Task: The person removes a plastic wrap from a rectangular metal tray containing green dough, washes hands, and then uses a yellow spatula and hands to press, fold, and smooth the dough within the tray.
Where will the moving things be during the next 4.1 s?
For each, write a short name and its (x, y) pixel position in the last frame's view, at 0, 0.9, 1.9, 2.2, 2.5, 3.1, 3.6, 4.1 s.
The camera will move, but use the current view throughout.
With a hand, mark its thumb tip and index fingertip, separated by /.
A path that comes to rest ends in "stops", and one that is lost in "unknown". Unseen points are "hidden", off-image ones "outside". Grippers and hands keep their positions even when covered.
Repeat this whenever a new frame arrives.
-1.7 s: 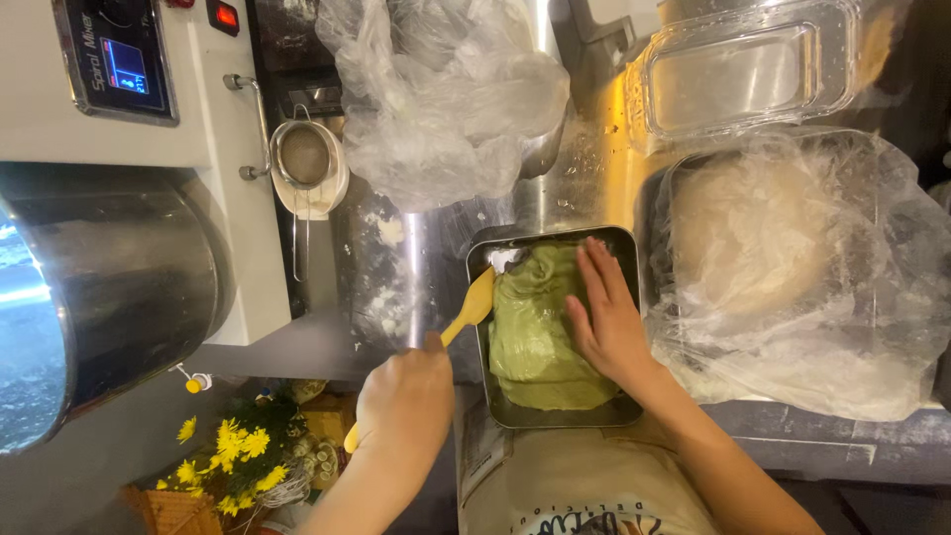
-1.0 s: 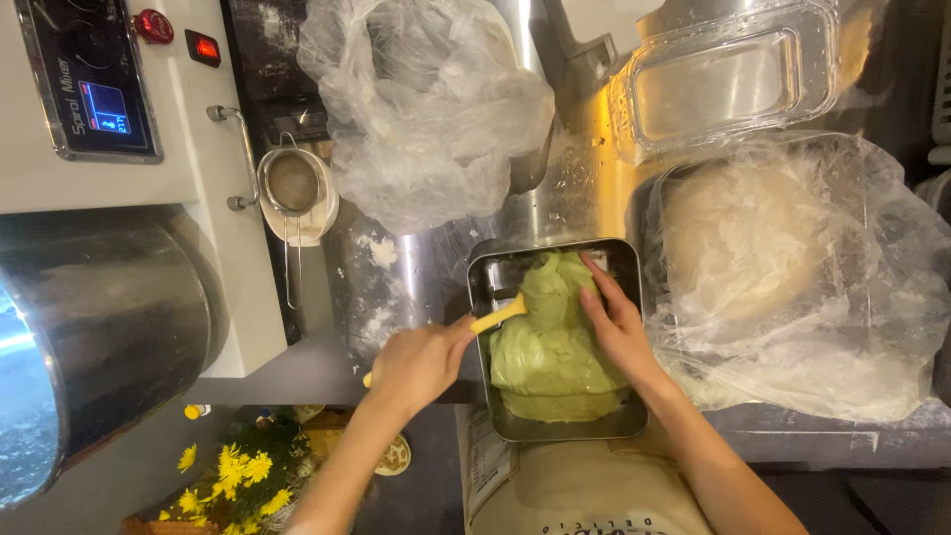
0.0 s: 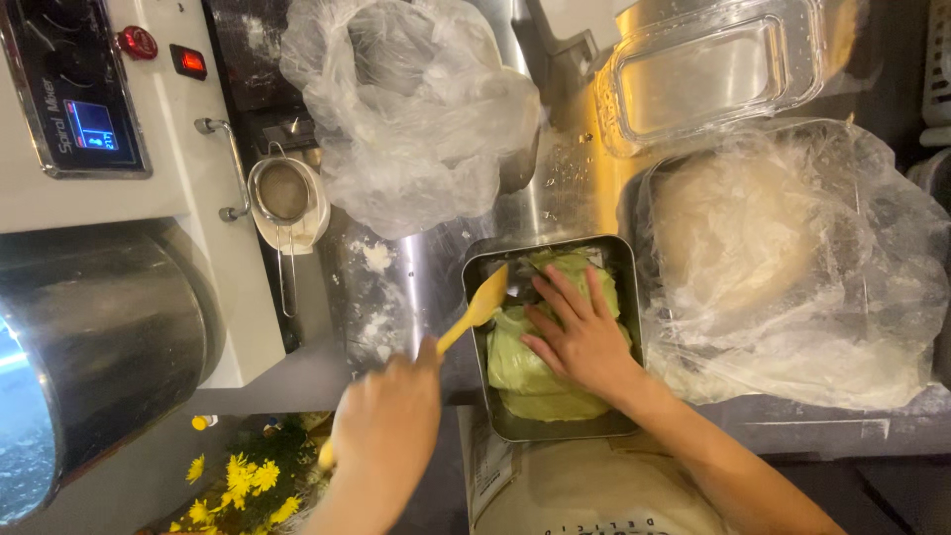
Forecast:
yellow spatula: (441, 345) (476, 350) (466, 314) (479, 328) (466, 330) (430, 354) (625, 127) (644, 126)
green dough: (550, 345) (550, 358) (547, 360) (552, 366) (554, 364) (554, 368) (548, 371) (557, 374)
left hand: (430, 367)/(423, 346) (425, 381)/(460, 339) (457, 324)/(455, 310) (470, 339)/(472, 320) (453, 343)/(456, 323) (382, 412)/(381, 370) (591, 158)/(627, 116) (557, 371)/(546, 272)
right hand: (530, 339)/(532, 307) (584, 346)/(595, 310) (544, 340)/(597, 278) (518, 379)/(558, 307) (549, 393)/(584, 283) (538, 338)/(535, 305) (529, 324)/(530, 312) (539, 308)/(534, 311)

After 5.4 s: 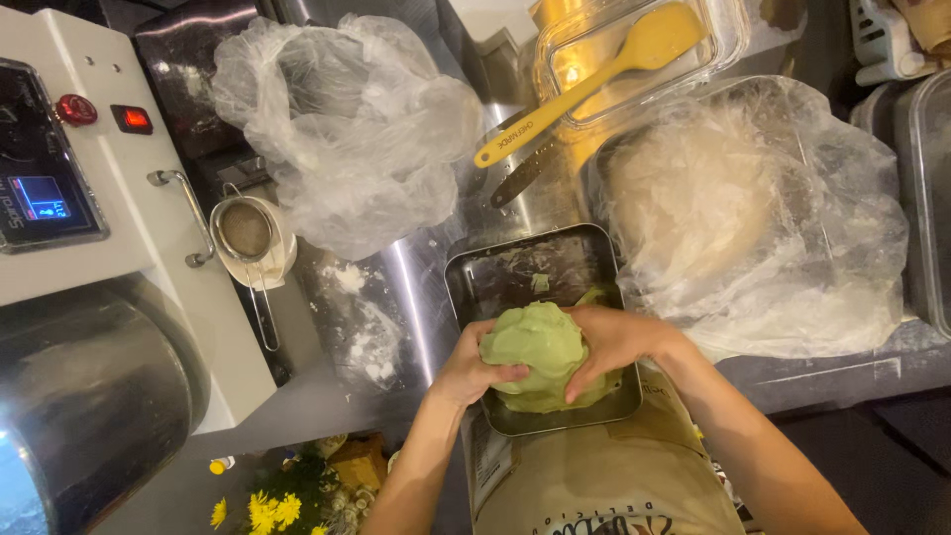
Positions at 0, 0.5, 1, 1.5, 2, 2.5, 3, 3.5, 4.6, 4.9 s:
green dough: (541, 354) (554, 357) (556, 370) (552, 374) (540, 371) (547, 366) (549, 365) (508, 397) stops
rectangular metal tray: (542, 330) (542, 330) (542, 330) (542, 330) (542, 330) (542, 330) (542, 330) (545, 342) (516, 357) (538, 337)
left hand: (527, 377)/(533, 336) (560, 392)/(536, 343) (541, 415)/(568, 317) (545, 385)/(566, 326) (543, 353)/(554, 337) (534, 349)/(517, 297) (546, 336)/(519, 283) (492, 272)/(492, 242) (496, 441)/(496, 431) (580, 435)/(607, 434)
right hand: (573, 404)/(530, 348) (549, 409)/(532, 365) (558, 355)/(543, 343) (569, 407)/(578, 356) (582, 389)/(544, 309) (545, 356)/(535, 277) (574, 333)/(566, 293) (638, 341)/(602, 310) (513, 273)/(499, 255) (479, 254)/(471, 249)

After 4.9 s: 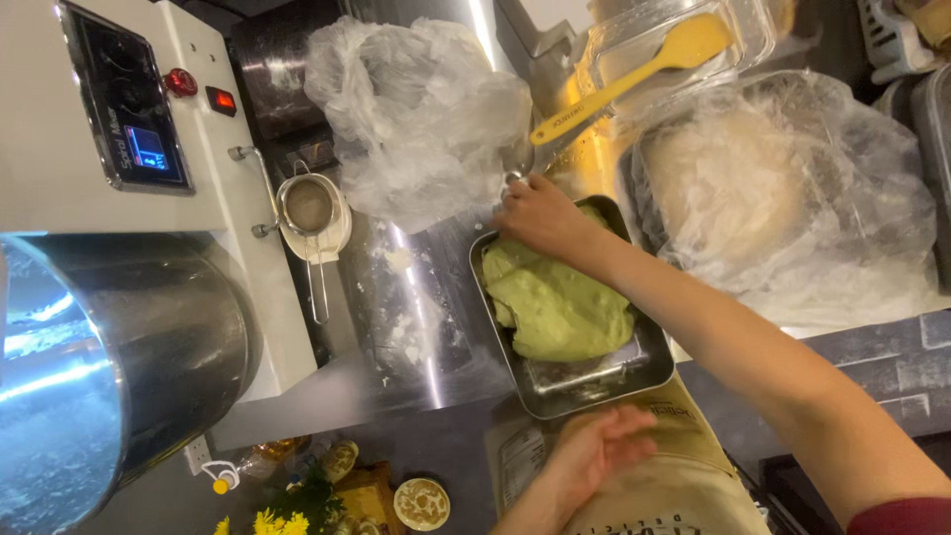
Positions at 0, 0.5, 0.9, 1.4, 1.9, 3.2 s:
yellow spatula: (630, 80) (624, 68) (629, 77) (450, 320) (472, 308) (502, 349)
green dough: (559, 297) (563, 286) (576, 273) (559, 260) (562, 258) (561, 268)
left hand: (611, 409)/(636, 410) (606, 99)/(599, 89) (602, 91)/(596, 83) (438, 360)/(428, 310) (471, 326)/(467, 280) (493, 380)/(486, 350)
right hand: (515, 230)/(507, 227) (549, 259)/(567, 213) (546, 260)/(567, 215) (522, 277)/(516, 247) (519, 296)/(510, 258) (612, 59)/(624, 58)

